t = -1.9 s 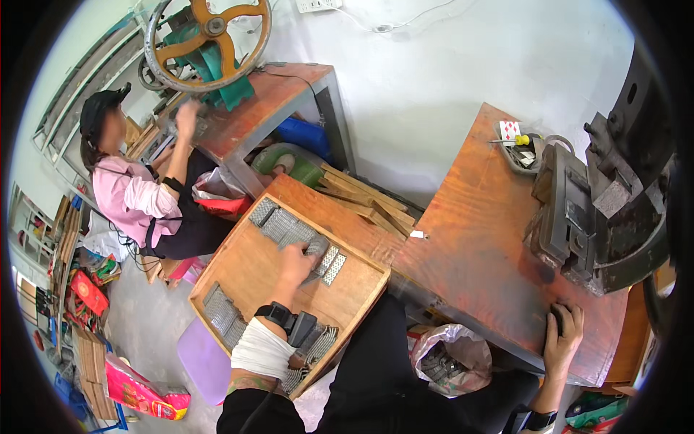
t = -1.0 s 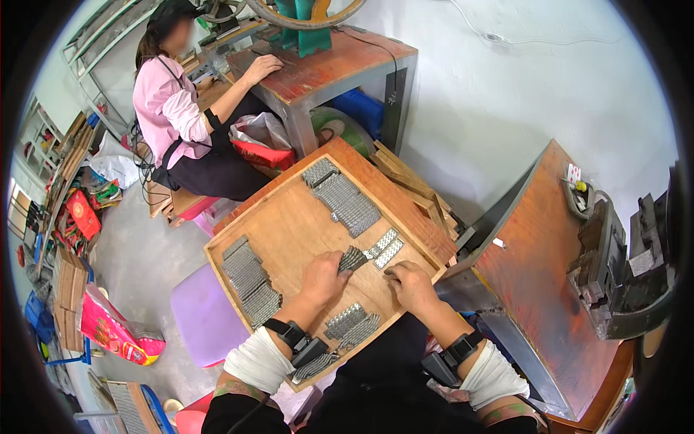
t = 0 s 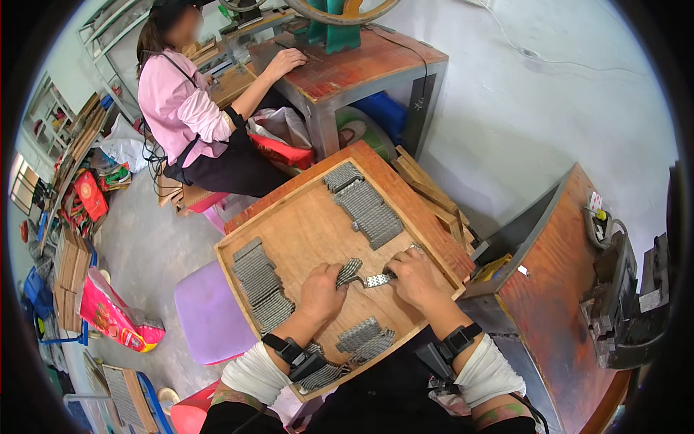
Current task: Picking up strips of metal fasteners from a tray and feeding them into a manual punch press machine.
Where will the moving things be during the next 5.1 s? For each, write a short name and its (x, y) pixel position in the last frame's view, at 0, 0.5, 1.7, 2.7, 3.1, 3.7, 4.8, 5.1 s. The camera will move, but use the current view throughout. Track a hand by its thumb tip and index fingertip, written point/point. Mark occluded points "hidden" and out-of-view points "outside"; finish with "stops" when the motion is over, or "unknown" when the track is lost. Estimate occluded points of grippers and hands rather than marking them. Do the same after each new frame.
bundle of metal link strips: (348, 271) (345, 260) (336, 267) (340, 267) (348, 277) (341, 278) (618, 295) (607, 285)
left hand: (345, 286)/(341, 268) (353, 271)/(338, 258) (377, 279)/(371, 273) (347, 278)/(334, 263) (351, 288)/(342, 267) (348, 292)/(333, 274) (621, 297)/(624, 281) (610, 269)/(617, 261)
right hand: (390, 282)/(388, 272) (409, 276)/(406, 263) (407, 270)/(401, 264) (356, 289)/(351, 277) (358, 290)/(347, 264) (354, 302)/(347, 284) (521, 425)/(537, 410) (585, 368)/(603, 355)

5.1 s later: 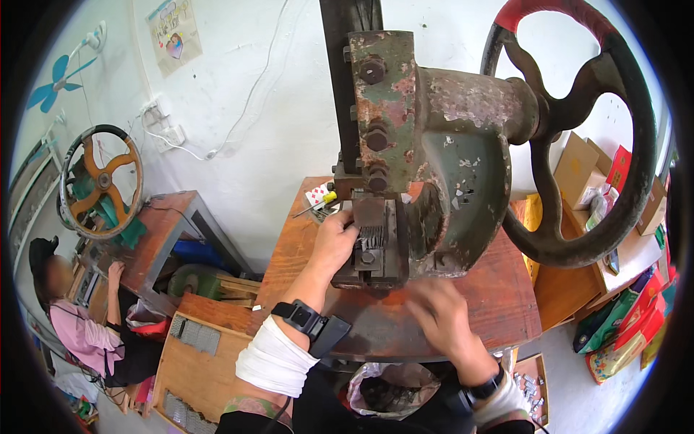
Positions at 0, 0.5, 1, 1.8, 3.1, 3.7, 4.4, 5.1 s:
bundle of metal link strips: (371, 235) (375, 236) (383, 234) (383, 233) (382, 237) (382, 235) (379, 235) (385, 233)
left hand: (352, 227)/(360, 212) (360, 230)/(371, 212) (365, 227)/(367, 212) (366, 231)/(371, 216) (364, 231)/(370, 216) (368, 232)/(372, 217) (363, 235)/(364, 219) (371, 232)/(372, 213)
right hand: (404, 311)/(411, 285) (358, 252)/(403, 201) (364, 253)/(400, 204) (375, 249)/(392, 212) (372, 256)/(389, 221) (379, 247)/(375, 226) (395, 258)/(392, 243) (385, 252)/(381, 237)

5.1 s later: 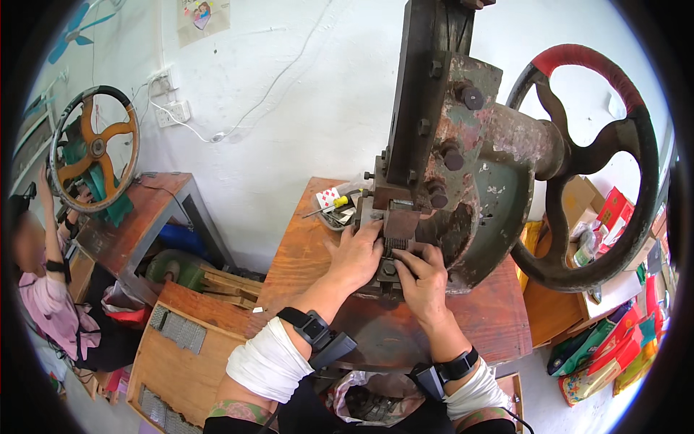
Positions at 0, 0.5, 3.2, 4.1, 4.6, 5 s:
bundle of metal link strips: (396, 245) (396, 243) (403, 244) (404, 243) (314, 301) (353, 329)
press handwheel with red section: (580, 161) (580, 161) hidden hidden (567, 165) (567, 165)
left hand: (378, 243)/(380, 224) (377, 241)/(382, 225) (384, 250)/(390, 229) (396, 245)/(382, 229) (319, 316)/(308, 297) (354, 347)/(335, 307)

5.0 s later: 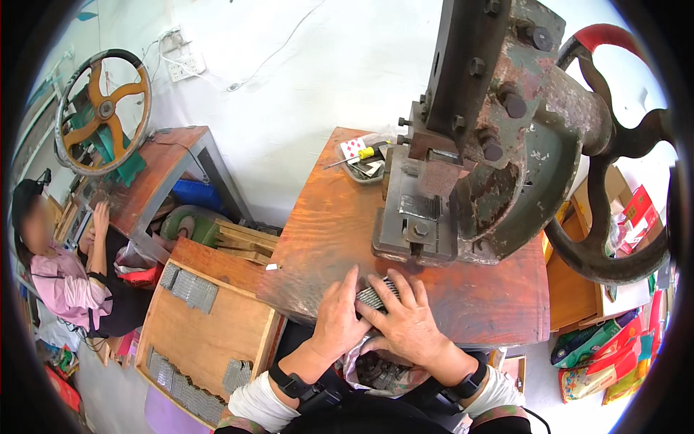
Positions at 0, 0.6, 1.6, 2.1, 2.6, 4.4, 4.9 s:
bundle of metal link strips: (375, 295) (382, 295) (198, 388) (195, 401) (195, 401) hidden hidden
bundle of metal link strips: (237, 375) (237, 375) (237, 375) (239, 373) (243, 373) (388, 296) (379, 294)
left hand: (371, 312)/(355, 267) (370, 290)/(375, 291) (218, 349)/(201, 338) (255, 383)/(237, 370) (251, 380)/(239, 366) (380, 315)/(384, 271) (368, 310)/(371, 271)
right hand: (370, 342)/(359, 302) (430, 316)/(442, 287) (447, 305)/(447, 296) (447, 303)/(446, 295) (444, 305)/(443, 297) (382, 327)/(411, 270) (386, 310)/(390, 272)

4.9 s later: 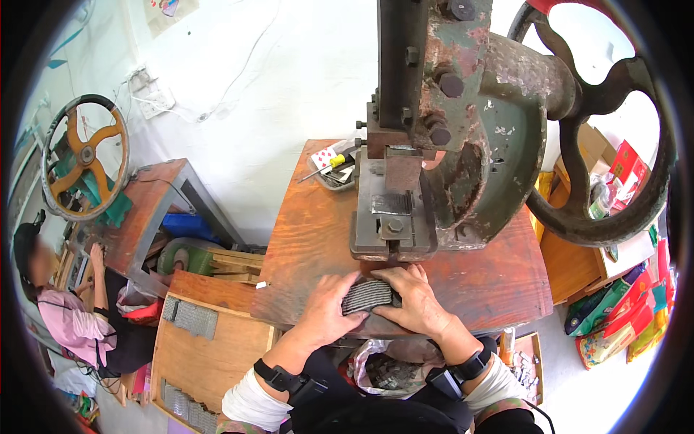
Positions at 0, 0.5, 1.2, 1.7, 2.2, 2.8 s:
bundle of metal link strips: (367, 296) (327, 268) (386, 203) (393, 201) stops
left hand: (362, 314)/(357, 275) (340, 281)/(325, 253) (379, 195)/(385, 182) (373, 197)/(375, 174) (376, 198)/(378, 175) (374, 202)/(382, 180)
right hand: (379, 311)/(377, 274) (409, 313)/(411, 285) (406, 314)/(407, 293) (397, 215)/(417, 195) (395, 213)/(418, 190) (406, 214)/(419, 186)

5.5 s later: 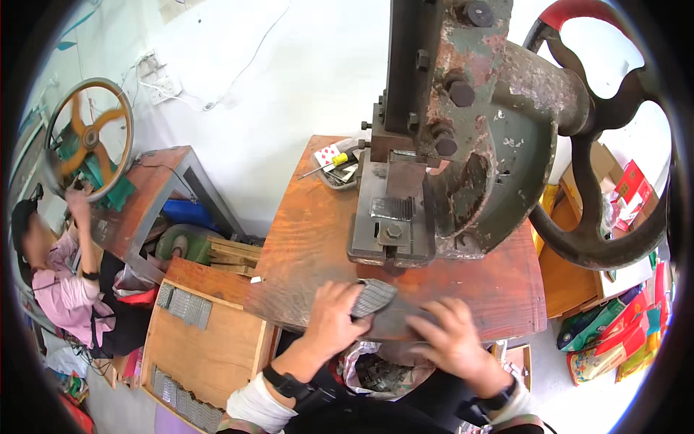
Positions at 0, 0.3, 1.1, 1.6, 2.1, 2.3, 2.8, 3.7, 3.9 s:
bundle of metal link strips: (372, 296) (369, 306) (382, 301) (325, 324) (348, 361) hidden hidden hidden hidden
left hand: (355, 311)/(343, 281) (369, 321)/(349, 271) (380, 315)/(375, 284) (304, 304)/(344, 308) (349, 360)/(345, 354) (227, 329)/(214, 322) (213, 321)/(192, 311) (211, 323)/(186, 320) (205, 322)/(190, 321)
right hand: (427, 350)/(427, 323) (377, 335)/(373, 290) (390, 318)/(405, 272) (402, 311)/(414, 283) (411, 308)/(416, 287) (419, 307)/(423, 289) (431, 298)/(432, 279) (373, 323)/(368, 314) (276, 370)/(260, 364)

